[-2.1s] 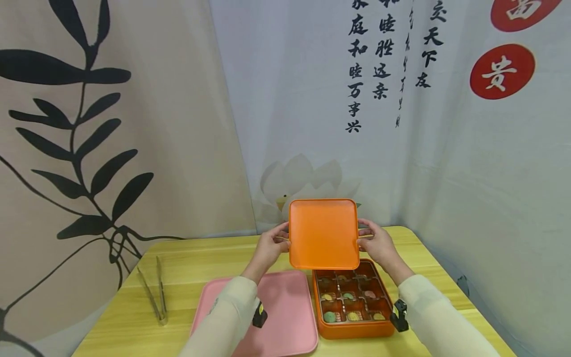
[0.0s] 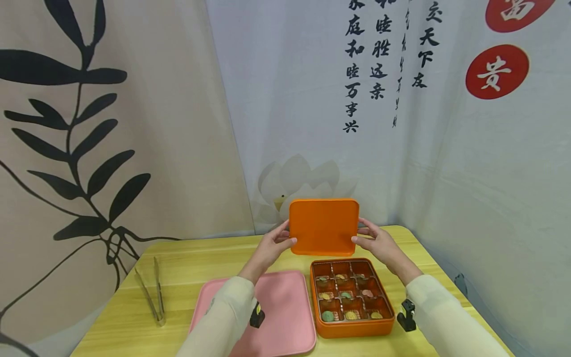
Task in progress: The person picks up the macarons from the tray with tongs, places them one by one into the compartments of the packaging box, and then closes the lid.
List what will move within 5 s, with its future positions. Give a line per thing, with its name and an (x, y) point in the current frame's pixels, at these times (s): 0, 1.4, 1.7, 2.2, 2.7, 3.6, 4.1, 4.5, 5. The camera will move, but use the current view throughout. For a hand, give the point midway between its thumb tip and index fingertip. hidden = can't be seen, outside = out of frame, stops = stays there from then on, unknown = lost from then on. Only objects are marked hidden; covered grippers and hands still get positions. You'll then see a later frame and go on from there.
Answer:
orange square box lid: (324, 227) (329, 233) (330, 235) (331, 236) (331, 238) (336, 244) (338, 249) (339, 253) (342, 258)
left hand: (288, 228) (293, 234) (294, 236) (295, 239) (295, 240) (299, 244) (301, 250) (302, 256) (304, 262)
right hand: (350, 227) (355, 232) (355, 235) (356, 236) (357, 238) (361, 242) (363, 252) (366, 258) (368, 264)

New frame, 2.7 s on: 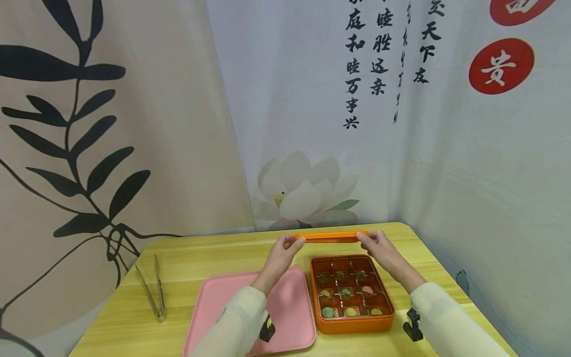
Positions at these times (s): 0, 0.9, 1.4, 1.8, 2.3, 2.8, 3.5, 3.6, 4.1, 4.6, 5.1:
orange square box lid: (331, 236) (336, 241) (337, 247) (339, 250) (341, 256) (345, 264) (351, 274) (350, 276) (351, 281) stops
left hand: (295, 238) (298, 241) (300, 248) (302, 253) (304, 260) (308, 268) (312, 280) (312, 282) (315, 293) (316, 299) (317, 300)
right hand: (356, 236) (361, 240) (362, 250) (365, 256) (368, 262) (374, 273) (381, 285) (381, 286) (382, 294) (381, 299) (380, 298)

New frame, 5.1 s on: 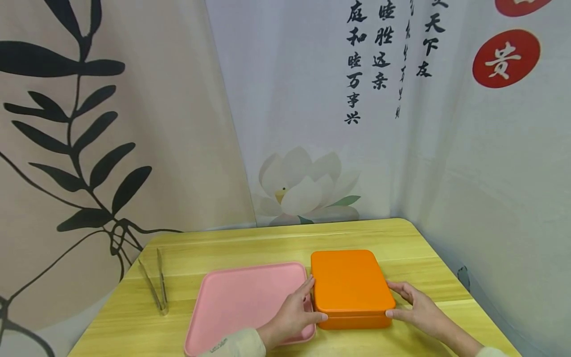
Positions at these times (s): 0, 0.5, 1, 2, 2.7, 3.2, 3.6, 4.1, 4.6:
left hand: (316, 295) (315, 294) (314, 295) (315, 280) (315, 277) (315, 271) (315, 271) (314, 278) (316, 284)
right hand: (380, 295) (380, 293) (379, 294) (377, 287) (374, 283) (363, 267) (363, 266) (371, 273) (371, 278)

